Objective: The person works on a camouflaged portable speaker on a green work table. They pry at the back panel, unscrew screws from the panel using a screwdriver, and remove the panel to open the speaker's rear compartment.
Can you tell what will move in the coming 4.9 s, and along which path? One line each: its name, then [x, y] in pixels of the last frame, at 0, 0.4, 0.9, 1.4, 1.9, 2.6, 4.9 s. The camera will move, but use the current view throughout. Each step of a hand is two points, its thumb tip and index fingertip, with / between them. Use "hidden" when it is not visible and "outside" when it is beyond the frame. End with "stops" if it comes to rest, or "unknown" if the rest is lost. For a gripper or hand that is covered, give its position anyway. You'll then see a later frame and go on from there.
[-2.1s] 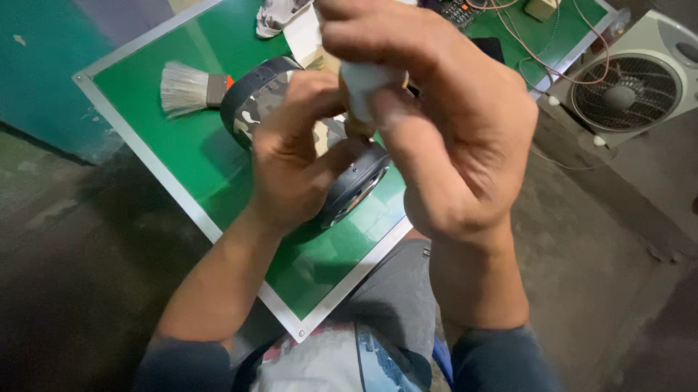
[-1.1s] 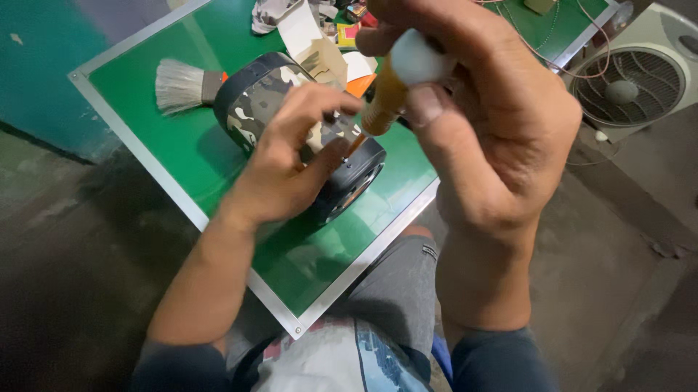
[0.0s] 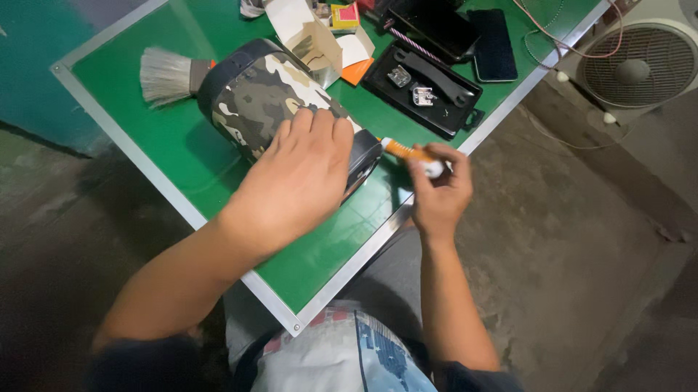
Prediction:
camouflage portable speaker: [289, 120] [291, 126] [285, 124] [285, 124] [285, 124] [280, 131] [271, 140]
orange and white screwdriver: [401, 152] [394, 167] [382, 166] stops
left hand: [335, 160]/[333, 143] [351, 134]/[333, 141] [370, 120]/[368, 133] [282, 103]/[281, 101] [194, 99]/[157, 79] [279, 140]/[267, 121] [227, 98]/[215, 82]
right hand: [412, 160]/[430, 149] [386, 167]/[398, 155] [364, 137]/[382, 117] [425, 58]/[430, 51] [397, 127]/[426, 89] [308, 240]/[388, 138] [311, 229]/[373, 141]

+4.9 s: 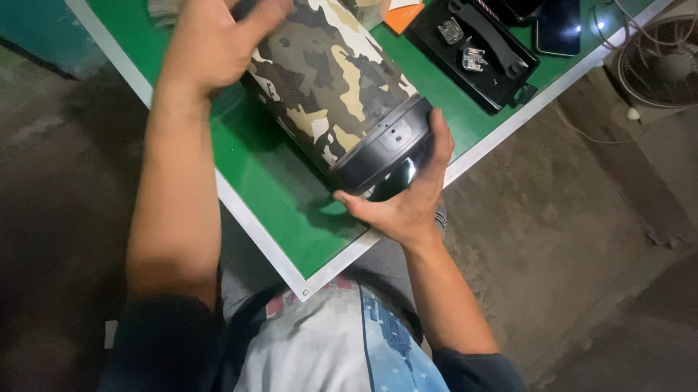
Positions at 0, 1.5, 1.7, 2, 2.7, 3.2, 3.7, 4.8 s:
camouflage portable speaker: [327, 85] [327, 91] [309, 92] [295, 101] [308, 114] [315, 119] [313, 116] [337, 105]
orange and white screwdriver: [427, 145] [427, 145] [427, 145] [427, 145] [427, 145] [427, 145] [451, 91] [543, 95]
right hand: [341, 194]/[441, 116] [438, 122]/[407, 78] [449, 99]/[367, 103] [422, 118]/[343, 133] [409, 167]/[355, 211] [418, 162]/[438, 127] [471, 125]/[482, 106] [627, 85]/[600, 42]

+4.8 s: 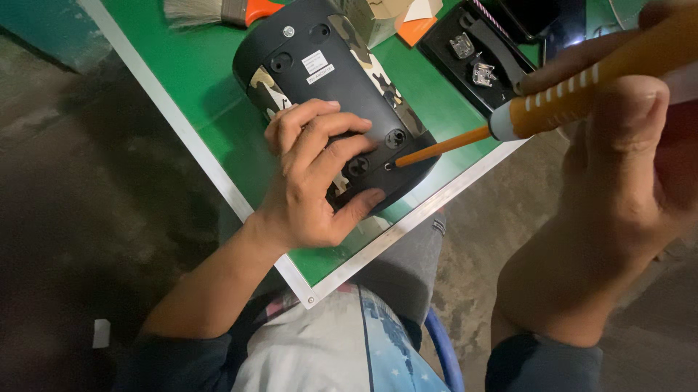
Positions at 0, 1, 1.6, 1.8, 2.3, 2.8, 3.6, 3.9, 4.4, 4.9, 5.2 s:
left hand: [382, 192]/[367, 144] [382, 167]/[399, 138] [385, 176]/[404, 153] [389, 174]/[402, 155] [384, 175]/[393, 165] [387, 176]/[394, 159] [385, 181]/[389, 169] [388, 183]/[392, 166] [382, 181]/[389, 168] stops
right hand: [629, 104]/[604, 61] [515, 107]/[528, 80] [518, 102]/[567, 53] [495, 98]/[563, 35] [413, 90]/outside [439, 79]/outside [457, 79]/outside [459, 88]/[457, 4] [479, 118]/[473, 19] [533, 112]/outside [480, 102]/outside

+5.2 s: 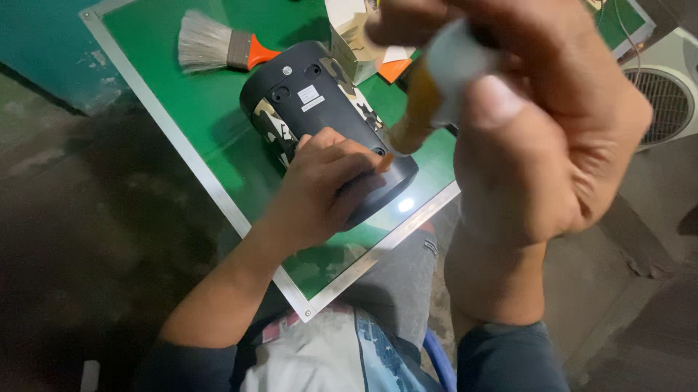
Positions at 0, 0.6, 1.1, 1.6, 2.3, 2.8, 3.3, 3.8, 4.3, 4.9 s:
orange and white screwdriver: [424, 107] [410, 107] [419, 120] [441, 105] [441, 111] [432, 134] [517, 108] [453, 131] [400, 131] [412, 130]
left hand: [376, 181]/[380, 167] [371, 183]/[375, 168] [374, 201]/[379, 157] [371, 199]/[375, 167] [359, 190]/[372, 167] [357, 189]/[372, 171] [358, 185]/[364, 175] [363, 185]/[361, 173] [376, 195]/[367, 170] [371, 153]/[366, 158]
right hand: [437, 77]/outside [436, 79]/outside [425, 94]/[464, 13] [426, 90]/[464, 9] [416, 105]/[454, 32] [381, 146]/[422, 47] [621, 110]/[689, 64] [482, 141]/[501, 138] [408, 158]/[422, 144] [412, 181]/[434, 167]

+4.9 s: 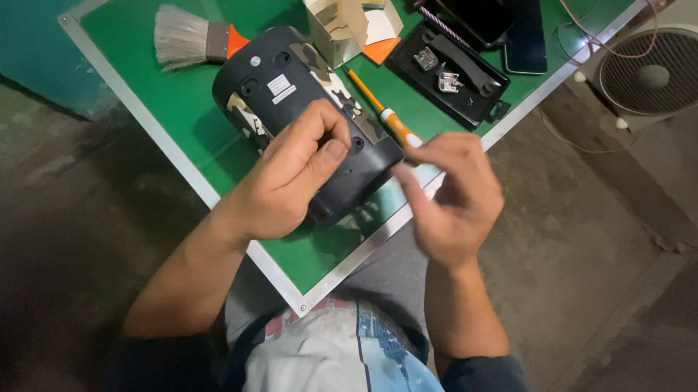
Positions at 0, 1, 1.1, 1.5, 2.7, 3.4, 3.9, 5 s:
camouflage portable speaker: [305, 122] [305, 122] [305, 122] [305, 122] [296, 116] [289, 119] stops
orange and white screwdriver: [390, 119] [390, 119] [390, 119] [390, 119] outside outside outside hidden
wide-headed silver screw: [255, 61] [255, 61] [255, 61] [255, 61] [255, 61] [230, 57] [231, 56] hidden
left hand: [342, 144]/[341, 149] [346, 142]/[337, 134] [344, 140]/[335, 132] [336, 135]/[333, 128] [255, 79]/[202, 34] [251, 85]/[223, 48] [247, 87]/[222, 48] [248, 86]/[225, 53]
right hand: [394, 169]/[414, 153] [451, 70]/[460, 66] [456, 75]/[464, 69] [432, 129]/[438, 121] outside outside outside unknown

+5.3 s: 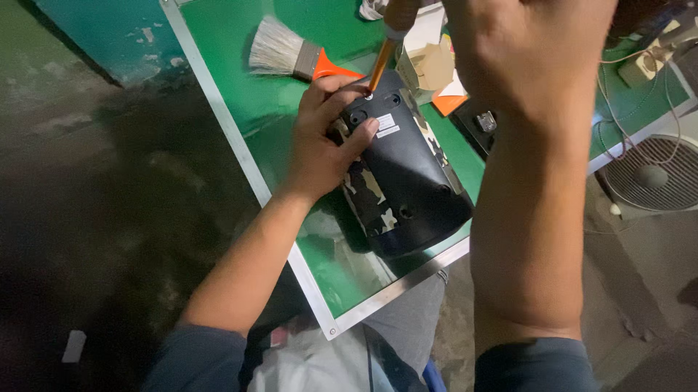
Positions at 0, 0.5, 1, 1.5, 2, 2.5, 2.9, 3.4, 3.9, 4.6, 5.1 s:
orange and white screwdriver: hidden hidden [401, 30] [402, 41] [406, 43] [392, 74] [396, 60] [416, 49] [393, 75] [391, 68] [386, 60]
left hand: [372, 125]/[363, 98] [372, 124]/[360, 88] [374, 124]/[360, 84] stops

